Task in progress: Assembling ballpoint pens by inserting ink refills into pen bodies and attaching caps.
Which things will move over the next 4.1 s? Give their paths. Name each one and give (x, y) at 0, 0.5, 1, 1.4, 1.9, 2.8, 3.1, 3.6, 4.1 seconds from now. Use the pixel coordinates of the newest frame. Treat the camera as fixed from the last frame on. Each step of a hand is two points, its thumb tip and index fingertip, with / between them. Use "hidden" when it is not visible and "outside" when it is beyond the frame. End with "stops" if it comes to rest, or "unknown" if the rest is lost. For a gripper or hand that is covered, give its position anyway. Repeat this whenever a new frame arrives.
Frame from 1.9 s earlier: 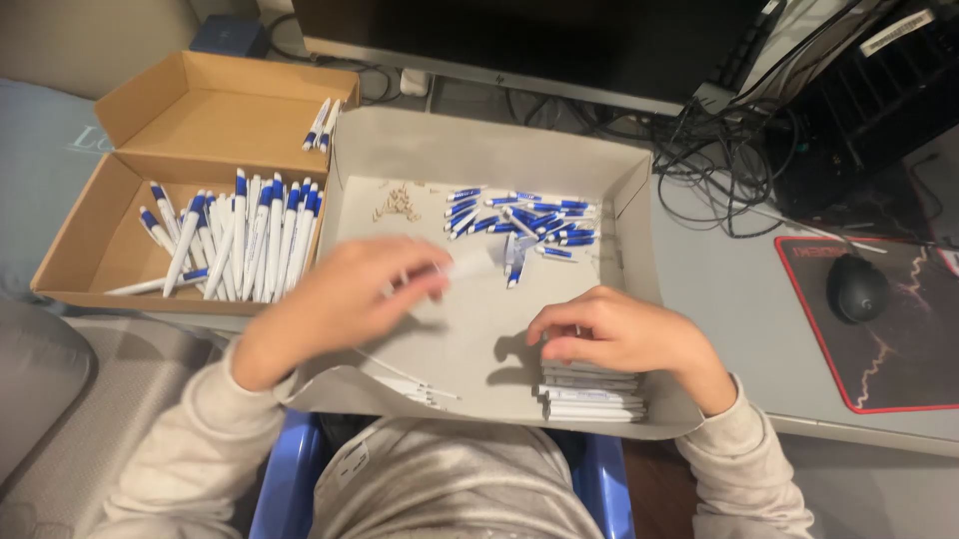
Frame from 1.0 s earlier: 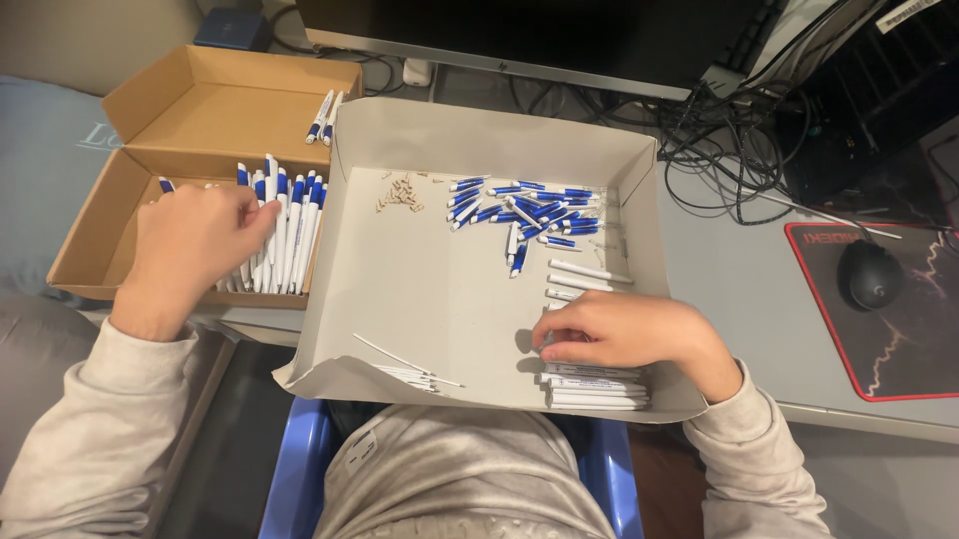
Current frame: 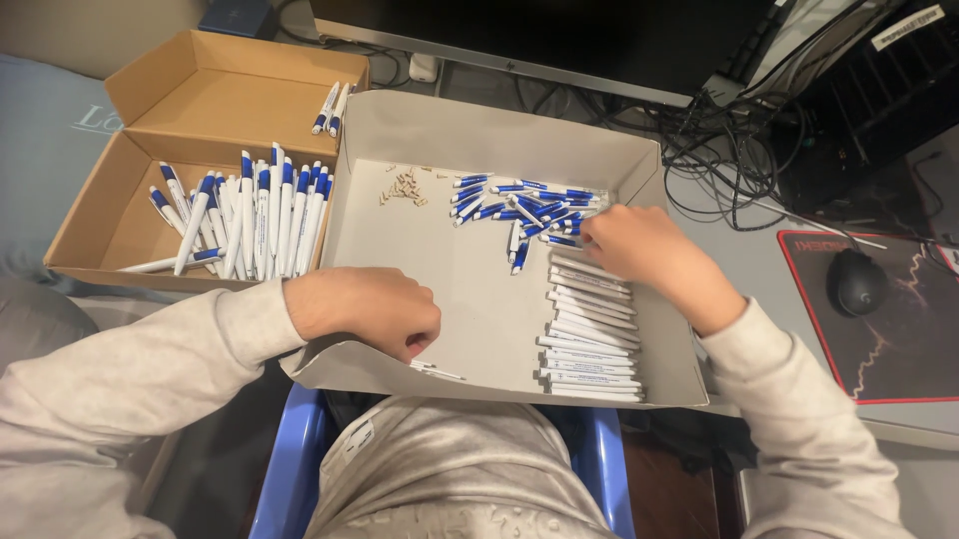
thin white ink refill: (418, 361) (431, 341) (487, 275) (486, 275) (485, 271) (487, 275) (488, 275) (487, 278) (495, 255)
left hand: (399, 354)/(399, 351) (413, 340)/(409, 338) (472, 283)/(472, 281) (481, 277)/(479, 277) (473, 278)/(467, 280) (476, 280)/(468, 281) (478, 279)/(470, 280) (480, 278)/(472, 280) (483, 261)/(479, 266)
right hand: (593, 253)/(591, 245) (604, 258)/(602, 259) (605, 258)/(596, 252) (597, 262)/(589, 256) (602, 259)/(601, 257) (525, 256)/(510, 253) (521, 261)/(505, 260) (517, 268)/(501, 268) (522, 251)/(508, 247)

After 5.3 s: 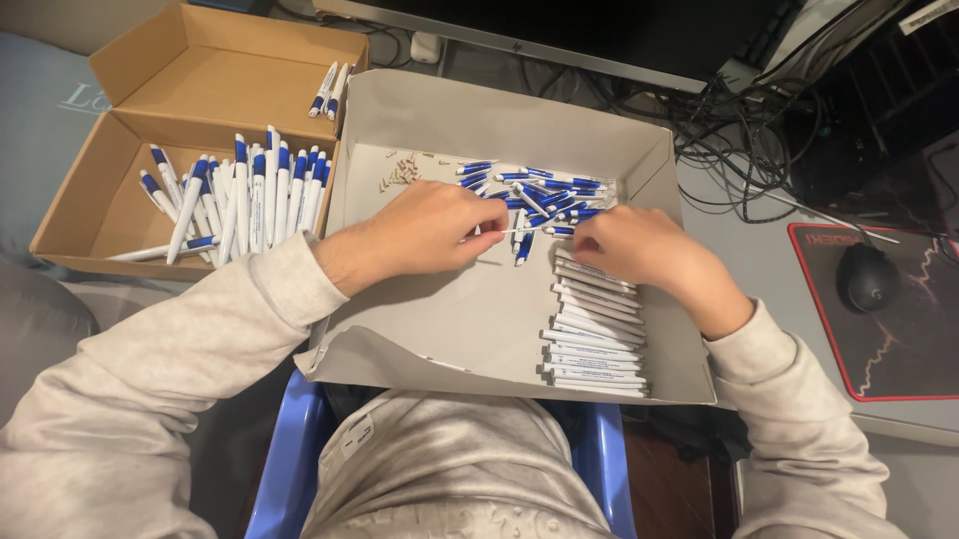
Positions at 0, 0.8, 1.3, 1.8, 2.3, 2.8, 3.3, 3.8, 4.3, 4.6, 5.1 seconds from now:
white pen barrel: (575, 250) (561, 239) (541, 251) (543, 255) (542, 256) (553, 248) (517, 299) stops
left hand: (493, 235)/(492, 238) (485, 232)/(483, 238) (514, 238)/(537, 215) (503, 244)/(537, 210) (495, 222)/(533, 186) (419, 184)/(430, 179) (432, 191)/(431, 190) (433, 190)/(430, 187) (444, 178)/(446, 186) (493, 248)/(494, 246) (529, 280)/(524, 283)
right hand: (581, 257)/(581, 255) (555, 249)/(565, 241) (544, 256)/(533, 250) (546, 263)/(536, 256) (546, 263)/(537, 255) (559, 250)/(547, 244) (525, 296)/(513, 294) (525, 304)/(514, 301) (529, 308)/(516, 303) (529, 298)/(524, 297) (536, 302)/(533, 310)

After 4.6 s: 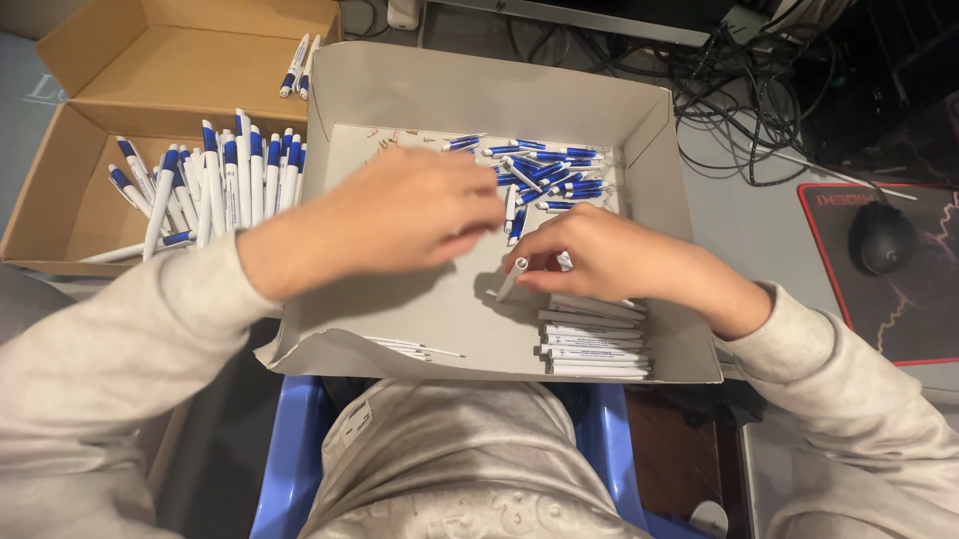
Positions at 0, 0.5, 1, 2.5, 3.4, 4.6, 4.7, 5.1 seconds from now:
white pen barrel: (511, 280) (509, 283) (509, 286) (505, 285) (511, 278) (503, 279) (507, 274) (501, 259)
blue pen cap with white clip: (517, 226) (517, 226) hidden (524, 231) (550, 205) (536, 259) (542, 252) (557, 260)
left hand: (478, 228)/(479, 226) (516, 261)/(511, 265) (508, 263)/(514, 273) (512, 272)/(534, 279) (513, 280)/(520, 279) (501, 282)/(500, 291) (508, 279)/(509, 285) (504, 259)/(500, 267)
right hand: (519, 279)/(514, 277) (527, 282)/(524, 291) (523, 285)/(530, 292) (541, 240)/(526, 229) (552, 222)/(542, 202) (554, 264)/(538, 255) (560, 257)/(541, 248) (572, 272)/(557, 257)

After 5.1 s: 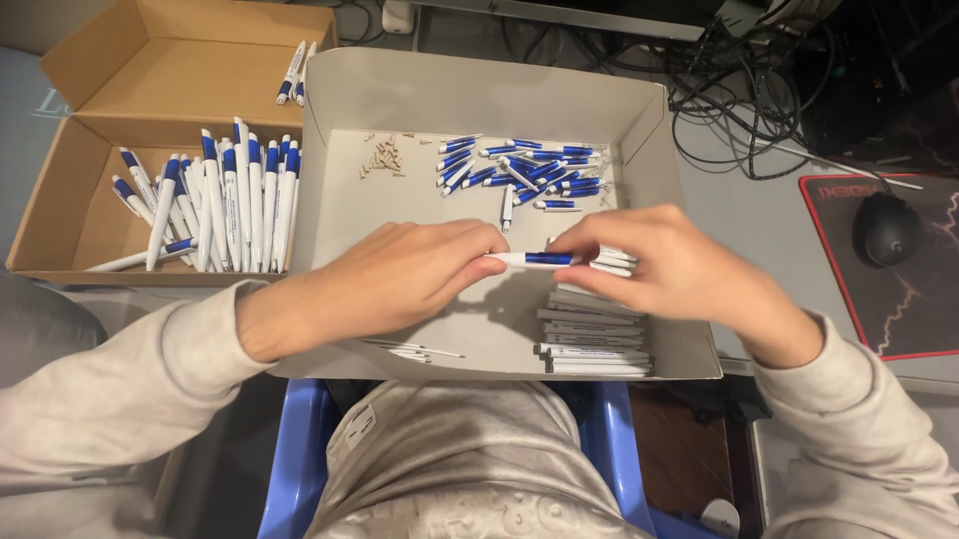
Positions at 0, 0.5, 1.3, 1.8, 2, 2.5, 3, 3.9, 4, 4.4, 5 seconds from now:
white pen barrel: (494, 259) (495, 267) (501, 274) (504, 290) (508, 288) (503, 285) (477, 291) (457, 288) (459, 283) (460, 275) (469, 274)
blue pen cap with white clip: (548, 259) (544, 267) (537, 274) (540, 289) (543, 287) (538, 285) (532, 288) (545, 287) (542, 286) (540, 282) (553, 279)
left hand: (497, 259)/(494, 266) (490, 276)/(487, 271) (493, 282)/(496, 277) (492, 293)/(495, 286) (488, 290)/(490, 281) (482, 290)/(492, 280) (498, 303)/(497, 296) (440, 295)/(447, 289) (437, 290)/(451, 285) (412, 276)/(448, 266) (432, 278)/(462, 264)
right hand: (566, 271)/(550, 256) (552, 274)/(531, 259) (535, 284)/(526, 275) (543, 291)/(530, 293) (539, 293)/(534, 305) (533, 288)/(534, 305) (535, 292)/(534, 299) (569, 289)/(546, 279) (574, 286)/(550, 281) (584, 295)/(560, 272) (580, 287)/(566, 284)

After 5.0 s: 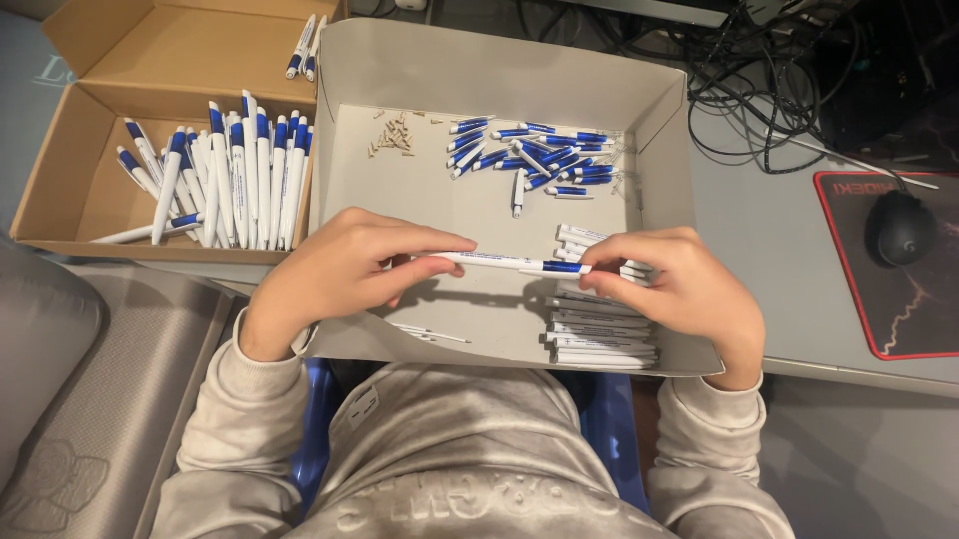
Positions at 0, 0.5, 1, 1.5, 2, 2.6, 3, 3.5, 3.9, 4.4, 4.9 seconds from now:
white pen barrel: (479, 260) (473, 266) (476, 270) stops
left hand: (443, 263)/(473, 250) (447, 272)/(468, 263) (446, 274)/(472, 263) (442, 274)/(471, 262) (444, 277)/(472, 268) (448, 292)/(475, 281) (447, 281)/(475, 273) stops

